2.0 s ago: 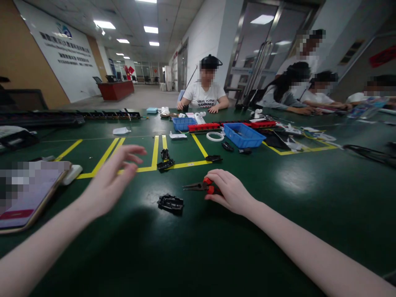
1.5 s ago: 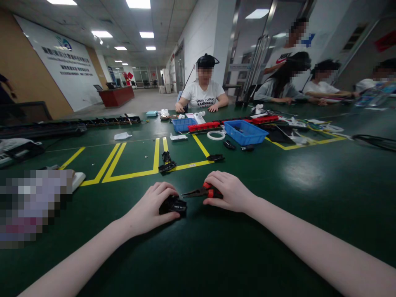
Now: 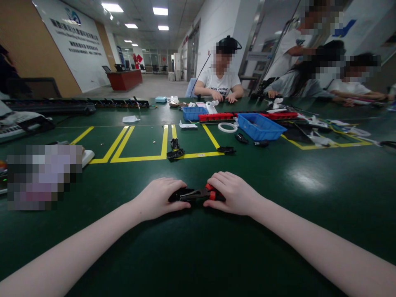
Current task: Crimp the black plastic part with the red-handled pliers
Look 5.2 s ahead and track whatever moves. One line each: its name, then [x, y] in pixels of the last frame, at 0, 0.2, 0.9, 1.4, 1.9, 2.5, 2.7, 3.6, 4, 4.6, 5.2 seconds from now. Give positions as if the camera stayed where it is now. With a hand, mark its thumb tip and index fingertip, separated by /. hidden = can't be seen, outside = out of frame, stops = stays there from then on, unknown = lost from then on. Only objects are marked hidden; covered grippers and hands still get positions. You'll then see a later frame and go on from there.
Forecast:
right hand: [204, 203]/[208, 187] [202, 205]/[207, 189] [213, 192]/[208, 185] [203, 203]/[208, 187] [206, 202]/[211, 187] [206, 200]/[211, 187] [208, 198]/[212, 186] [208, 199]/[214, 187] [209, 199]/[213, 188] [217, 194]/[212, 187] [218, 195]/[213, 189]

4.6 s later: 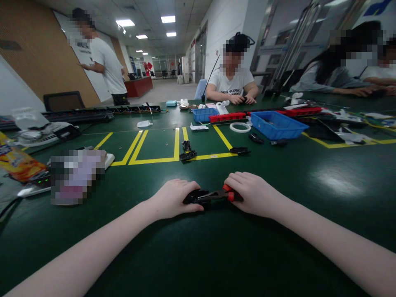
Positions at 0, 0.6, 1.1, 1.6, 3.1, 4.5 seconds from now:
right hand: [232, 196]/[226, 189] [233, 198]/[227, 191] [231, 198]/[226, 192] [231, 199]/[227, 192] [225, 202]/[228, 192] [224, 200]/[227, 189]

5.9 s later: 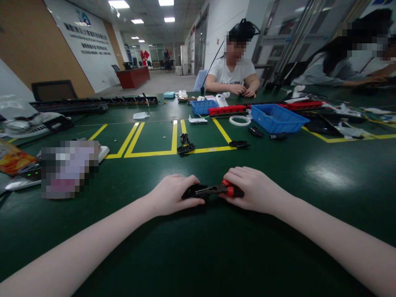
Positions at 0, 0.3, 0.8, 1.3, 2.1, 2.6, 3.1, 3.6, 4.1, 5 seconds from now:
red-handled pliers: [225, 190] [224, 190] [226, 187] [223, 189] [225, 189] [225, 188] [225, 187] [226, 186] [224, 187] [223, 182]
left hand: [204, 201]/[198, 188] [203, 202]/[199, 188] [204, 202]/[197, 189] [204, 202]/[199, 189] [204, 199]/[190, 190] [203, 199]/[195, 186] [202, 197]/[194, 185] [202, 196]/[191, 186] [202, 196]/[191, 185] [200, 194]/[193, 183]
right hand: [224, 194]/[227, 187] [224, 195]/[227, 189] [224, 190]/[226, 180] [223, 194]/[224, 185] [223, 194]/[228, 185] [223, 193]/[226, 183] [224, 193]/[227, 185] [226, 191]/[227, 183] [225, 191]/[226, 183] [218, 190]/[222, 178]

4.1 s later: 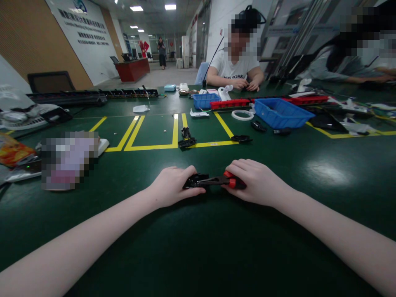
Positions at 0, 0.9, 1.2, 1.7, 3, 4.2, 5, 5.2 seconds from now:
red-handled pliers: [226, 181] [226, 176] [224, 177] [224, 177] [229, 177] [234, 172] stops
black plastic part: [195, 181] [194, 180] [193, 177] [193, 178] [194, 183] [199, 193] [198, 200] [198, 199]
left hand: [204, 190]/[193, 179] [202, 188]/[195, 177] [201, 184]/[195, 174] [201, 183]/[194, 174] [204, 191]/[191, 183] [208, 206]/[201, 191] [209, 211]/[198, 196] [209, 210]/[198, 196]
right hand: [227, 185]/[228, 177] [220, 184]/[225, 172] [220, 186]/[224, 171] [219, 187]/[224, 174] [229, 181]/[228, 171] [224, 196]/[209, 191] [217, 201]/[208, 198] [212, 201]/[206, 201]

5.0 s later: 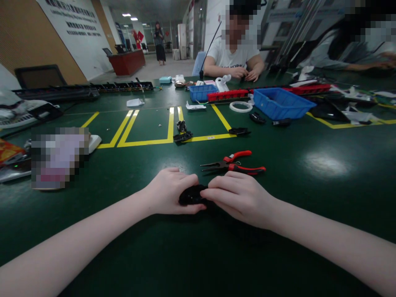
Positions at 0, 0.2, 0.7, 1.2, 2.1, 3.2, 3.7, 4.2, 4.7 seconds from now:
black plastic part: [193, 196] [194, 195] [194, 194] [195, 194] [195, 194] [194, 193] [194, 190] [193, 188] [188, 173]
left hand: [204, 206]/[194, 191] [204, 205]/[194, 191] [204, 205]/[195, 191] [204, 204]/[194, 192] [203, 203]/[195, 191] [203, 202]/[194, 189] [203, 199]/[193, 189] [205, 197]/[192, 188] [199, 177]/[197, 175]
right hand: [212, 197]/[203, 194] [208, 196]/[202, 196] [207, 197]/[203, 197] [206, 197]/[204, 197] [205, 200]/[203, 203] [205, 198]/[198, 198] [204, 196]/[195, 195] [208, 192]/[198, 188] [224, 170]/[225, 154]

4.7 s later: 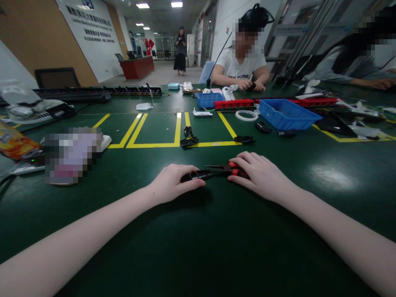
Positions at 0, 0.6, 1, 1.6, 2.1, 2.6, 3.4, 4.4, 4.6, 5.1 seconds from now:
red-handled pliers: [231, 170] [229, 174] [225, 181] [227, 183] [226, 185] [230, 185] [227, 188] [227, 179] [230, 178] [228, 169]
black plastic part: [194, 177] [196, 184] [197, 185] [198, 184] [196, 184] [197, 186] [197, 188] [197, 188] [197, 186] [198, 182]
left hand: [205, 182]/[202, 180] [205, 190]/[199, 183] [205, 194]/[203, 180] [205, 191]/[196, 182] [203, 196]/[196, 181] [207, 199]/[195, 185] [208, 199]/[193, 188] [207, 197]/[194, 187] [206, 195]/[196, 183] [205, 192]/[195, 182]
right hand: [229, 177]/[230, 161] [227, 179]/[228, 166] [223, 184]/[223, 173] [223, 187]/[227, 180] [228, 186]/[227, 182] [232, 188]/[232, 184] [229, 191]/[228, 187] [224, 189]/[221, 168] [233, 190]/[227, 161] [234, 176]/[231, 163]

